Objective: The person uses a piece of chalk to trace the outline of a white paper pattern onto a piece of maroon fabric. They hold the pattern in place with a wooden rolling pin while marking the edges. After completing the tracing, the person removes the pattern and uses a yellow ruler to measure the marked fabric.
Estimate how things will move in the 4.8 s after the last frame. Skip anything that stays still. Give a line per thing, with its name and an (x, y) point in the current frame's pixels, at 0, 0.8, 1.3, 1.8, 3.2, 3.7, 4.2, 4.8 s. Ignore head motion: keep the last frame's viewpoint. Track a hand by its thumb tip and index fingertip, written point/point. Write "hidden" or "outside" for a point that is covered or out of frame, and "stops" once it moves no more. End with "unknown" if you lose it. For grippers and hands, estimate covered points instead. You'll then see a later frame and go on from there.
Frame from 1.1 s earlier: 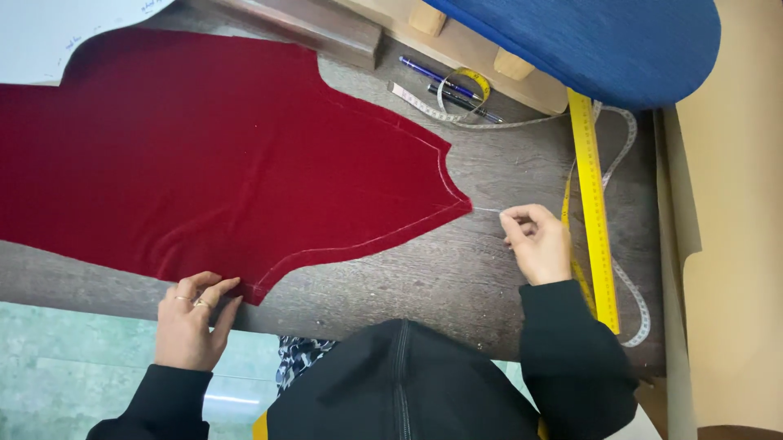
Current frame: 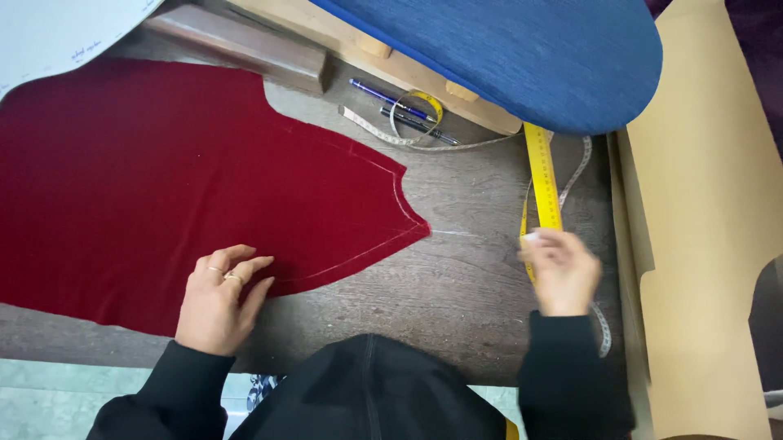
yellow ruler: (547, 208) (565, 207) (569, 232) (503, 257) (363, 238) (365, 236) (367, 236) (338, 234)
small white tailor's chalk: (531, 238) (573, 250) (609, 317) (575, 348) (435, 240) (425, 242) (436, 240) (446, 226)
left hand: (268, 280)/(268, 261) (175, 284)/(154, 256) (154, 287)/(136, 256) (267, 283)/(265, 263) (348, 260)/(355, 225) (348, 257)/(359, 224) (348, 256)/(359, 224) (325, 252)/(331, 217)
right hand: (530, 237)/(539, 239) (568, 251)/(575, 250) (606, 320)/(612, 318) (572, 351)/(576, 353) (437, 243)/(439, 234) (426, 246)/(426, 222) (438, 245)/(436, 230) (440, 228)/(443, 226)

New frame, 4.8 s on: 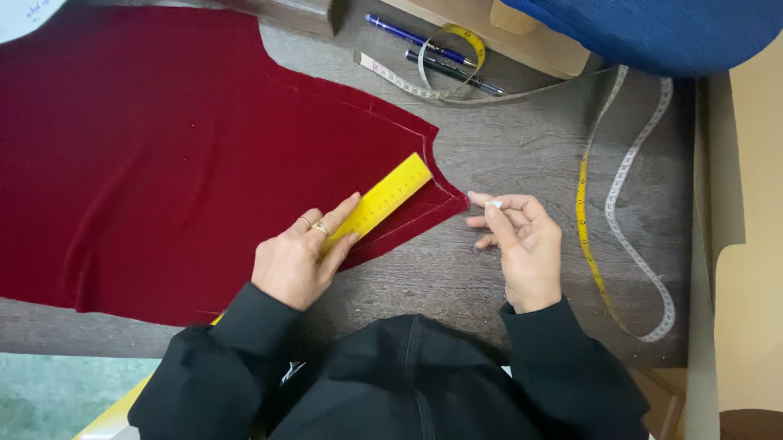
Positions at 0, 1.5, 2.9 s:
yellow ruler: (365, 216) (397, 217) (356, 177)
small white tailor's chalk: (494, 204) (481, 184) (491, 220)
left hand: (350, 238)/(355, 197) (375, 244)/(388, 205) (337, 200)/(341, 156)
right hand: (487, 207)/(490, 204) (483, 182)/(478, 182) (491, 224)/(492, 219)

